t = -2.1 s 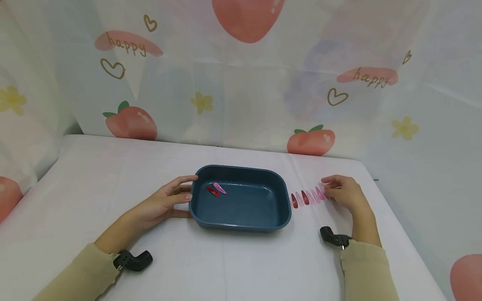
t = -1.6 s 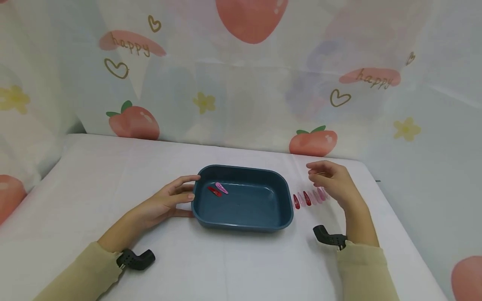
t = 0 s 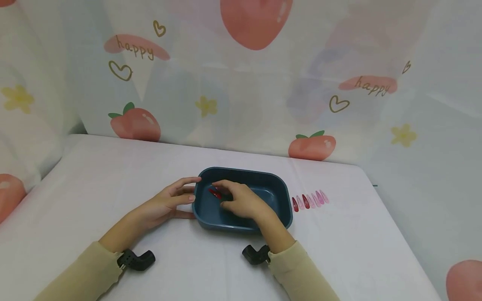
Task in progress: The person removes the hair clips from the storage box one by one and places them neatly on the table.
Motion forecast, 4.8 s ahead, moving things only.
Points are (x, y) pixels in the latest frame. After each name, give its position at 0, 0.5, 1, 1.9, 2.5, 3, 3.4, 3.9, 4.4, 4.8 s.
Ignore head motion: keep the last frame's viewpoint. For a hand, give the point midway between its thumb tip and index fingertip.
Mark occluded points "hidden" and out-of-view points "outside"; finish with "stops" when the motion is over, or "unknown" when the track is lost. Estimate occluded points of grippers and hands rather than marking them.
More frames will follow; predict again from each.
pink hair clip: (223, 193) (228, 200) (225, 195) (249, 182) (268, 180) (293, 171) (308, 168) (320, 172) (331, 179) (333, 185)
right hand: (226, 193) (235, 201) (232, 196) (256, 179) (274, 178) (298, 169) (313, 166) (326, 167) (338, 173) (341, 179)

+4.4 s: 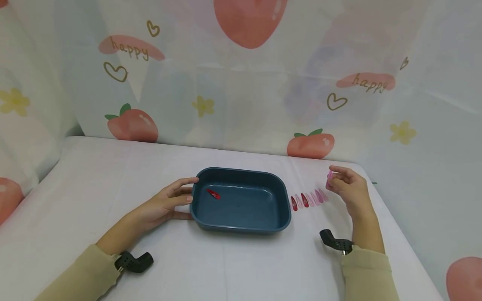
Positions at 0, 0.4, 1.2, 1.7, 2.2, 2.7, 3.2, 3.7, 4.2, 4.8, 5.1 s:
pink hair clip: (330, 177) (332, 184) (327, 192) stops
red hair clip: (214, 194) (214, 194) (214, 194) (214, 194) (214, 194) (214, 194) (214, 194) (214, 194) (211, 192) (214, 206) (215, 207)
right hand: (336, 172) (339, 177) (334, 188) (335, 185) (311, 170) (263, 170) (229, 178) (221, 189) (222, 194) (223, 200) (222, 202)

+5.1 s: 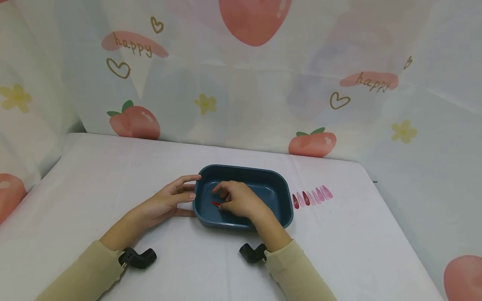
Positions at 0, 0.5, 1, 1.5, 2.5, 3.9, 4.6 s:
red hair clip: (217, 205) (219, 203) (217, 196) (228, 179) (292, 167) (335, 179) hidden
right hand: (225, 200) (226, 202) (225, 196) (234, 179) (297, 167) (341, 176) unknown

